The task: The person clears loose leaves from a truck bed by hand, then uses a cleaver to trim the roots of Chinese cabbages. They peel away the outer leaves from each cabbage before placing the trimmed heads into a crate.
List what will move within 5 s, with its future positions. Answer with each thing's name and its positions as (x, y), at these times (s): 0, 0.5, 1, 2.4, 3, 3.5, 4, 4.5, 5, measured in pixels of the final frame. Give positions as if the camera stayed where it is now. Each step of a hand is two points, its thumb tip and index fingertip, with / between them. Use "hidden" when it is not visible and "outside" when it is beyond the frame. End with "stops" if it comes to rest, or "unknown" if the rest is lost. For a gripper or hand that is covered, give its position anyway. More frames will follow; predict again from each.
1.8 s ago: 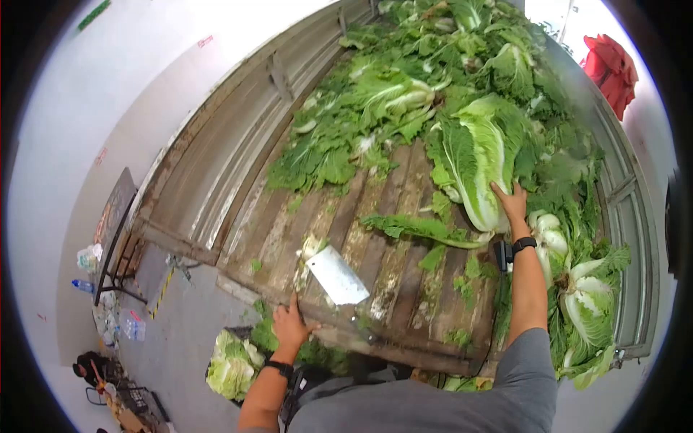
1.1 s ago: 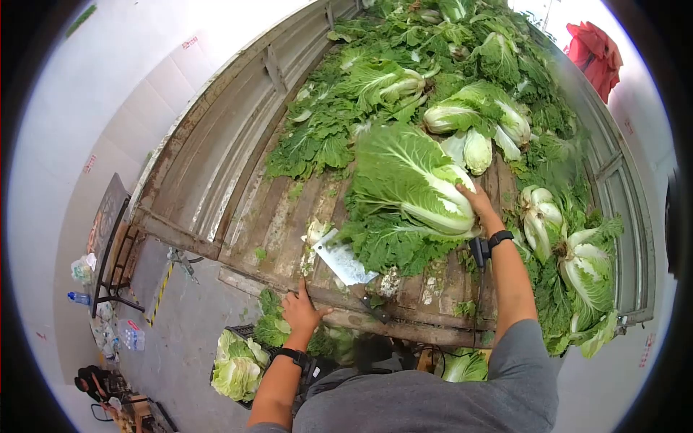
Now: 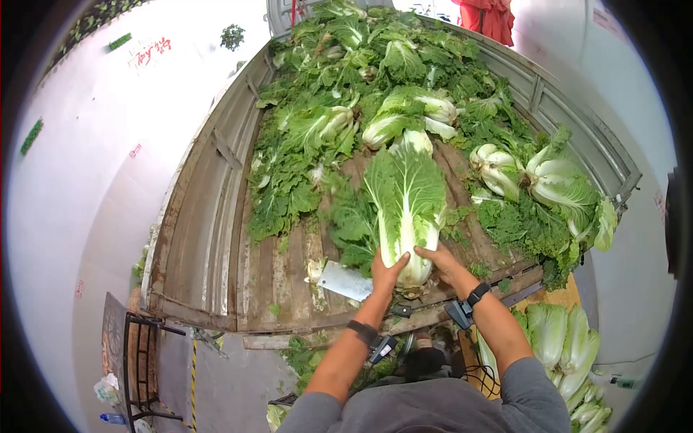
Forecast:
large Chinese cabbage with dark outer leaves: (407, 216) (247, 225) (262, 277) (260, 277) (250, 286) stops
steel cleaver: (349, 283) (349, 283) (351, 283) (486, 239) stops
loose green leaf with white stalk: (355, 225) (355, 225) (355, 225) (404, 261) (341, 389) hidden hidden hidden hidden
left hand: (408, 254)/(393, 244) (240, 289)/(215, 273) (281, 324)/(252, 304) (301, 324)/(277, 300) (334, 393)/(318, 384) (344, 369)/(336, 358) (359, 357)/(348, 353) (359, 331)/(353, 337) (371, 310)/(365, 324)
right hand: (416, 248)/(417, 237) (266, 290)/(269, 266) (369, 311)/(373, 292) (393, 308)/(391, 301) (399, 300)/(394, 300) (521, 240)/(515, 240) (548, 179)/(548, 189) (548, 174)/(537, 194) (547, 177)/(543, 202)

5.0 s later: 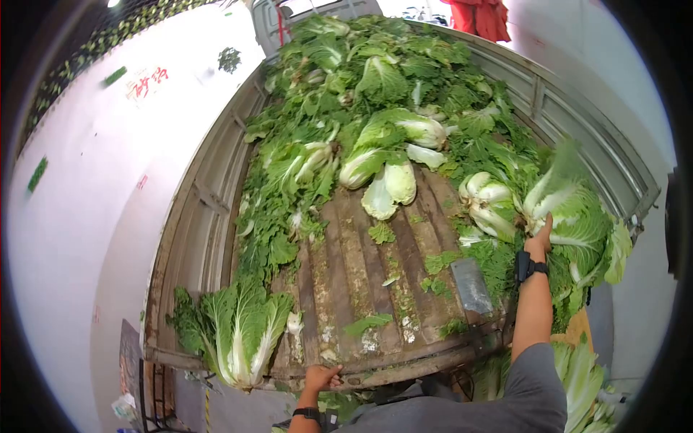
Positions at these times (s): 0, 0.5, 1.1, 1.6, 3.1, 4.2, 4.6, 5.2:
Chinese cabbage with splayed green leaves: (563, 206) (532, 214) (258, 314) (287, 348) (316, 331) (297, 336) (301, 338) (303, 332)
long Chinese cabbage with bushy root: hidden hidden hidden hidden (547, 248) (349, 284) (336, 289) (336, 289)
torn outer cabbage leaves: hidden hidden hidden hidden hidden (406, 390) (406, 390) (456, 335)
left hand: (341, 365)/(336, 377) (340, 366)/(337, 378) (293, 403)/(286, 384) (266, 384)/(250, 371) (296, 363)/(274, 350) (293, 366)/(273, 352) stops
right hand: (548, 212)/(545, 238) (548, 260)/(542, 260) (292, 352)/(300, 339) (325, 365)/(335, 359) (549, 267)/(573, 276) (406, 232)/(402, 229) (343, 364)/(351, 363) (424, 313)/(417, 321)

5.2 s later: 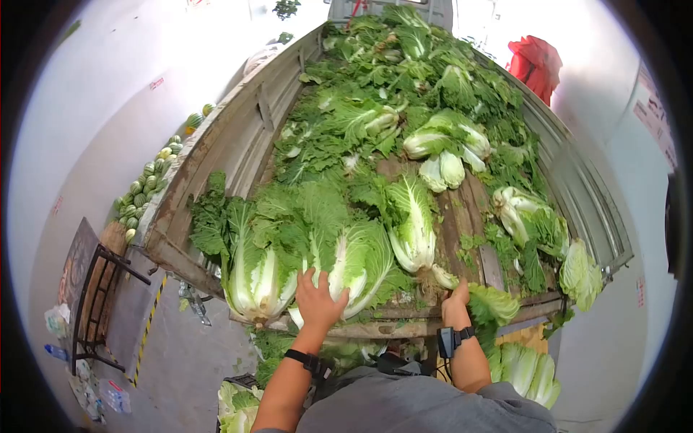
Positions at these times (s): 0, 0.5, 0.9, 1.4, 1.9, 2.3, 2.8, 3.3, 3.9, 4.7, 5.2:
Chinese cabbage with splayed green leaves: (352, 265) (352, 267) (358, 263) (335, 264) (360, 267) stops
long Chinese cabbage with bushy root: (412, 225) (409, 213) (437, 244) (431, 211) (299, 243) (301, 236) (318, 226) (318, 215) (316, 202) (312, 204) (312, 207)
plump light green Chinese cabbage: (527, 219) (527, 219) (527, 219) (527, 219) (527, 219) (527, 219) (527, 219) (532, 211) (528, 216) (531, 204) (521, 204)
left hand: (344, 290)/(324, 273) (345, 290)/(324, 273) (344, 292)/(324, 275) (317, 300)/(296, 281) (302, 296)/(267, 269) (335, 276)/(312, 244) (326, 269)/(313, 243) (312, 270)/(293, 240) (320, 269)/(301, 237) (319, 266)/(300, 236) (319, 270)/(301, 242)
right hand: (464, 274)/(452, 282) (397, 247)/(433, 215) (445, 268)/(440, 262) (456, 257)/(434, 242) (307, 285)/(312, 276) (474, 293)/(480, 290) (517, 299)/(526, 301) (503, 218)/(518, 195) (505, 197)/(511, 190) (525, 188)/(529, 176) (500, 222)/(503, 213)

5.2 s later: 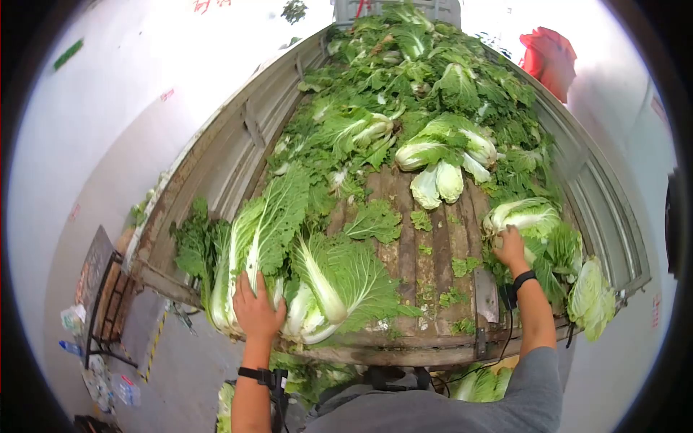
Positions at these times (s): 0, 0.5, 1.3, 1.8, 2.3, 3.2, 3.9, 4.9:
long Chinese cabbage with bushy root: (260, 244) (270, 242) (272, 233) (268, 238) (266, 252) (255, 277) (255, 277) (260, 237)
plump light green Chinese cabbage: (525, 222) (524, 230) (524, 225) (524, 221) (488, 213) (482, 254) (490, 238) (484, 225)
broad green cabbage leaf: hidden hidden (508, 244) (506, 227) (427, 219) (232, 336) hidden hidden
left hand: (279, 300)/(258, 273) (282, 301)/(261, 274) (282, 299)/(261, 271) (280, 298)/(261, 271) (280, 302)/(261, 277) (273, 380)/(262, 367) (278, 348)/(268, 337) (274, 293)/(254, 266)
right hand: (497, 245)/(502, 234) (529, 262)/(518, 273) (522, 243)/(518, 247) (506, 236)/(510, 224) (414, 210)/(414, 212) (332, 359)/(347, 329) (455, 231)/(451, 248) (478, 231)/(474, 239)

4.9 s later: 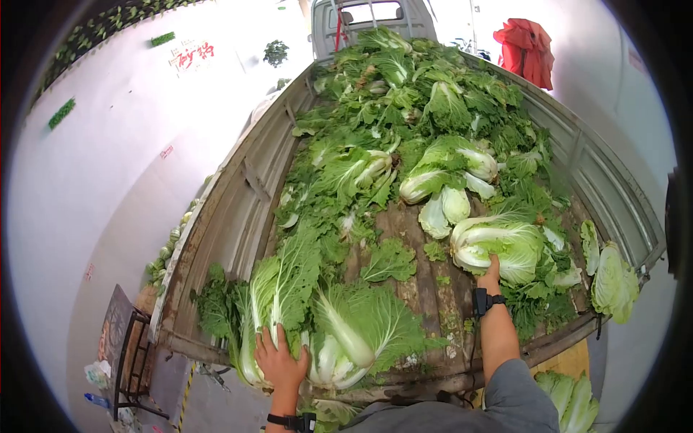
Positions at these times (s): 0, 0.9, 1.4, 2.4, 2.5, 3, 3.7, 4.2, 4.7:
long Chinese cabbage with bushy root: (279, 298) (277, 315) stops
plump light green Chinese cabbage: (496, 246) (404, 338) (434, 335) (425, 321) (423, 322) (418, 323) (424, 325) stops
pale yellow-green Chinese cabbage: (614, 281) (614, 281) (614, 281) (613, 280) (612, 281) (600, 242) (414, 367) (291, 375) outside
left hand: (301, 348)/(279, 326) (357, 379)/(334, 351) (436, 374)/(423, 342) (440, 364)/(417, 335) (439, 364)/(417, 336) (436, 366)/(418, 335) (398, 409)/(338, 383) outside/(264, 413) outside
right hand: (492, 251)/(490, 259) (429, 345)/(438, 340) (522, 309)/(541, 303) (602, 291)/(623, 279) (603, 291)/(622, 279) (610, 241)/(604, 223) (473, 412)/(405, 379) (251, 409)/(226, 375) (369, 426)/(364, 416)

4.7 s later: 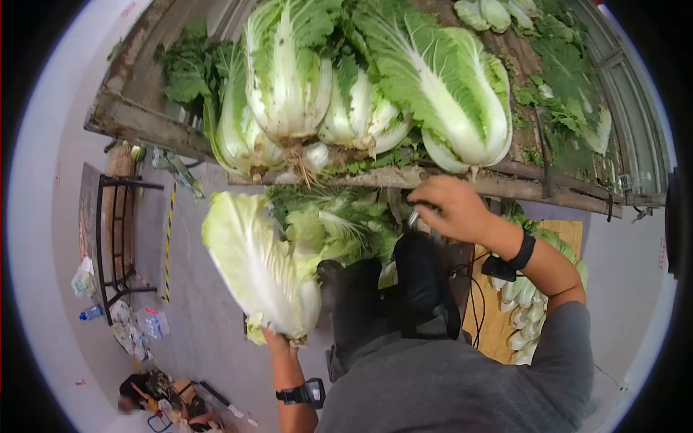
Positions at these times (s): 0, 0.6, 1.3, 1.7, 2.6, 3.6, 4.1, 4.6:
pale yellow-green Chinese cabbage: (265, 265) (299, 239) (336, 275) (326, 256) (333, 240) (376, 354) (339, 324) (317, 276)
left hand: (266, 314)/(267, 301) (294, 265)/(303, 256) (325, 292)/(335, 284) (310, 276)/(319, 273) (308, 258)/(317, 255) (351, 340)/(365, 324) (339, 313)/(344, 294) (328, 279)/(328, 266)
right hand: (422, 214)/(414, 195) (399, 263)/(395, 246) (415, 285)/(416, 270) (432, 276)/(431, 267) (440, 273)/(440, 267) (397, 353)/(386, 326) (361, 325)/(352, 300) (340, 281)/(336, 258)

